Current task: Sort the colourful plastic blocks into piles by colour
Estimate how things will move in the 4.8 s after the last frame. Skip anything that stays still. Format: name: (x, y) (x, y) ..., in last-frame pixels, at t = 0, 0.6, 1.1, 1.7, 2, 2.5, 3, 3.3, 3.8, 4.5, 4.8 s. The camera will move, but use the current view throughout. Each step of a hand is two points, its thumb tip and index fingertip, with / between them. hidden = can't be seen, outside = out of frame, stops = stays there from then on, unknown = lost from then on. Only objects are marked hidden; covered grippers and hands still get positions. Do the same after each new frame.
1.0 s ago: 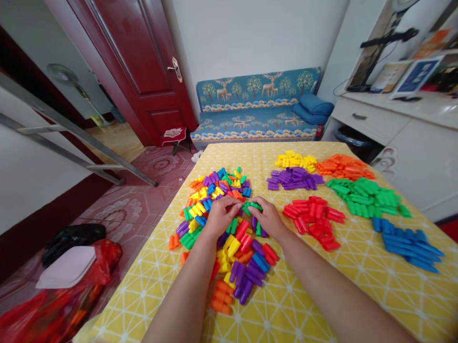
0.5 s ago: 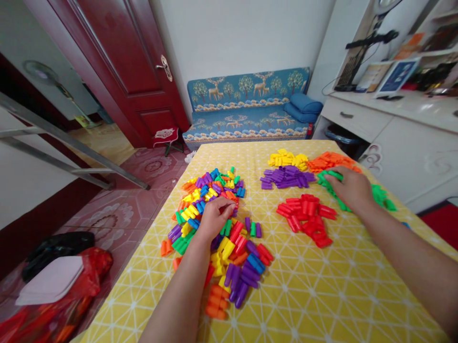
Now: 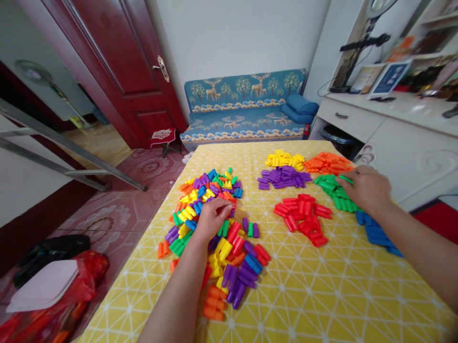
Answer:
orange plastic block: hidden hidden hidden (237, 191) (237, 191) (237, 205) (242, 211) (242, 211) stops
blue plastic block: (238, 192) (238, 192) (238, 192) (238, 192) (244, 192) hidden hidden hidden hidden (238, 209) (238, 212)
left hand: (232, 206)/(234, 208) (232, 206)/(234, 208) (220, 197)/(226, 200) (238, 207)/(242, 201) (237, 211)/(239, 200) (232, 213)/(238, 198) (233, 212)/(241, 204) (231, 212)/(239, 205) (232, 212)/(240, 207) (233, 208)/(240, 203) (233, 212)/(241, 201)
right hand: (339, 179)/(344, 177) (304, 197)/(301, 193) (232, 284)/(225, 228) (233, 222)/(228, 206) (244, 202)/(241, 188) (240, 210)/(234, 198) (239, 213)/(235, 202) (238, 214)/(235, 203) (236, 213)/(233, 204) (237, 210)/(237, 205) (237, 213)/(236, 205)

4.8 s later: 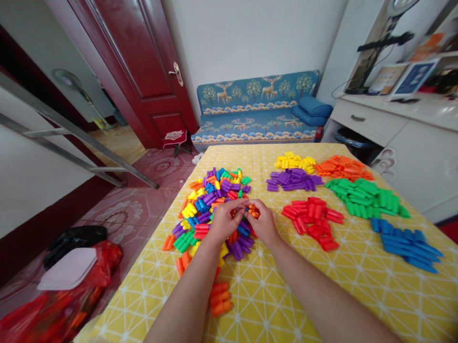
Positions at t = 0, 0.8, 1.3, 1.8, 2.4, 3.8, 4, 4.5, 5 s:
orange plastic block: (254, 212) (261, 207) (261, 208) (261, 207) (250, 205) (245, 206) (249, 204) (323, 164) (355, 168)
blue plastic block: (246, 211) (245, 210) (243, 207) (244, 207) (258, 193) stops
left hand: (241, 212)/(249, 201) (249, 218)/(251, 201) (248, 215)/(245, 206) (248, 213)/(243, 207) (244, 213)/(250, 197) (243, 214)/(245, 216) (245, 213)/(247, 214) stops
right hand: (245, 213)/(244, 205) (249, 206)/(252, 201) (248, 207)/(250, 203) (250, 205)/(251, 202) (249, 209)/(246, 195) (250, 208)/(248, 201) (257, 204)/(256, 201) (329, 161)/(331, 161) (351, 163)/(359, 170)

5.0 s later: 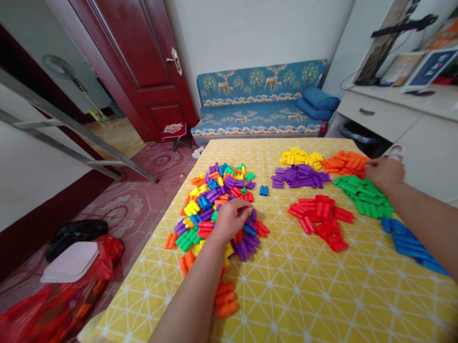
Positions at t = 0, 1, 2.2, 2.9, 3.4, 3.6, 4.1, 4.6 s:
blue plastic block: (264, 191) (262, 202) (384, 222) (381, 233) stops
purple plastic block: hidden hidden hidden (255, 219) (256, 221) (259, 222) (262, 211) (259, 210)
red plastic block: (262, 229) (262, 229) (262, 229) (262, 229) (265, 228) (268, 227) (275, 219) (273, 218)
right hand: (362, 159)/(371, 167) (262, 208)/(253, 198) (384, 217)/(383, 215) (267, 234)/(263, 216) (256, 230)/(248, 219) (257, 228)/(252, 221) (262, 214)/(262, 210) (260, 215)/(256, 209)

